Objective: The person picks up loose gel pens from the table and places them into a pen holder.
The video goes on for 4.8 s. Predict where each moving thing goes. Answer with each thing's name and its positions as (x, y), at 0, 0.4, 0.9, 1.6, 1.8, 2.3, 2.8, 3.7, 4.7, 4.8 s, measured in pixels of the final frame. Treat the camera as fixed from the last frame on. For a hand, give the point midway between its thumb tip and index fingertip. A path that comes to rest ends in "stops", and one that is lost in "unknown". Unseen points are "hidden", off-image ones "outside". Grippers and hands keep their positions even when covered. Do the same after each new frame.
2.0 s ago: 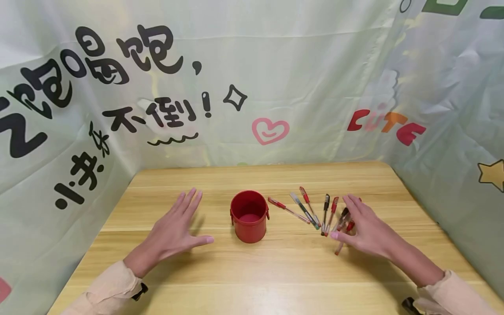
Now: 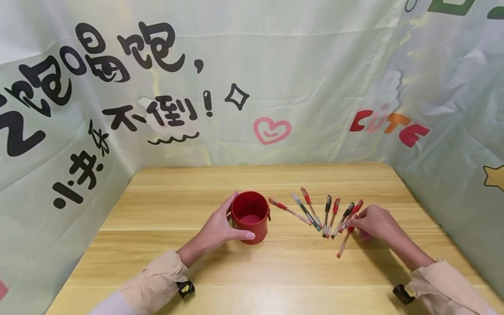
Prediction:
red gel pen: (346, 238) (346, 237) (351, 240) (364, 245) (365, 243) (359, 229) (341, 213) (309, 191) (269, 185) (264, 189)
left hand: (250, 212) (256, 214) (255, 215) (255, 215) (256, 215) (255, 215) (258, 216) stops
right hand: (357, 229) (356, 228) (359, 229) (363, 228) (364, 223) (359, 211) (342, 199) (314, 181) (270, 175) (264, 181)

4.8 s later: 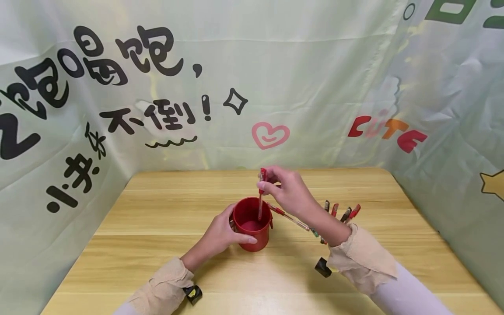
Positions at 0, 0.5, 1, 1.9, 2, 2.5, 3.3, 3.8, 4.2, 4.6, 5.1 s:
red gel pen: (261, 194) (249, 209) (248, 214) (254, 216) (254, 214) stops
right hand: (262, 185) (248, 210) (249, 218) (253, 207) (255, 204) (275, 184) (280, 196) (275, 206) (279, 210) (279, 214) (280, 219)

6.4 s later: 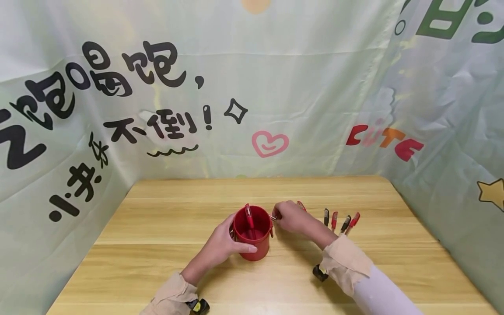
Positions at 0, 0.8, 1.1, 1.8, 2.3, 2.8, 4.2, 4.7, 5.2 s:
red gel pen: (288, 225) (286, 205) (283, 197) (272, 186) (267, 184) (262, 193) (252, 213) stops
right hand: (279, 222) (277, 195) (278, 185) (274, 176) (272, 174) (265, 183) (253, 205) (252, 209) (252, 211)

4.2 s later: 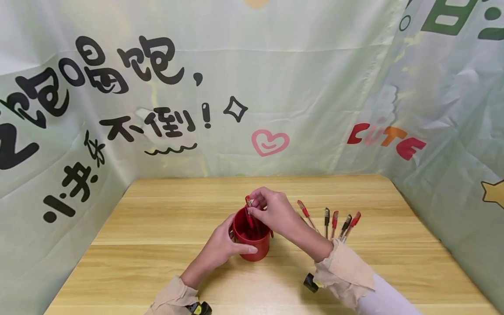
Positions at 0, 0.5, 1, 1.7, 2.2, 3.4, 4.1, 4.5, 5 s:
right hand: (253, 206) (252, 209) (252, 212) (255, 206) (264, 195) (293, 204) stops

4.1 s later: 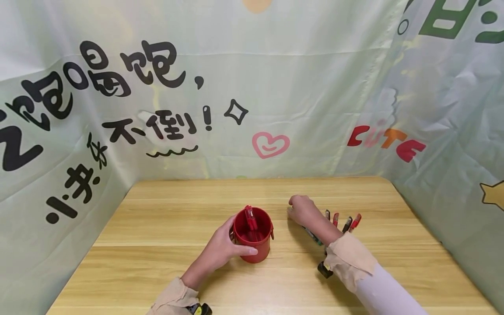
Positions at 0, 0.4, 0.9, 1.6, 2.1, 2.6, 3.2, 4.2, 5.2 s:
dark green gel pen with gray cap: (307, 229) (307, 229) (305, 226) (297, 218) (287, 211) (280, 200) (265, 193) (256, 219) (257, 220)
right hand: (293, 209) (294, 208) (293, 208) (288, 197) (280, 189) (277, 180) (266, 174) (253, 207) (256, 207)

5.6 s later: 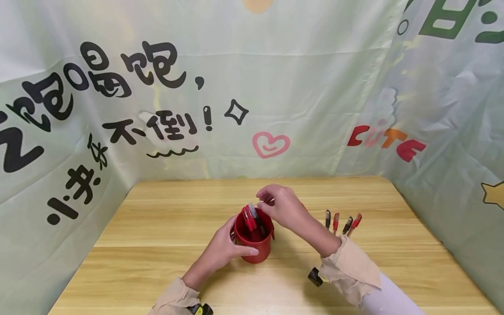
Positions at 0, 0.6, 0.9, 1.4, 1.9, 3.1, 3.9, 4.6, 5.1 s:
red gel pen: (316, 230) (316, 230) (316, 230) (316, 230) (316, 230) (308, 222) (306, 217) (297, 218) (292, 209)
right hand: (262, 203) (276, 194) (286, 194) (297, 195) (301, 199) (307, 207) (305, 206) (293, 197) (289, 191)

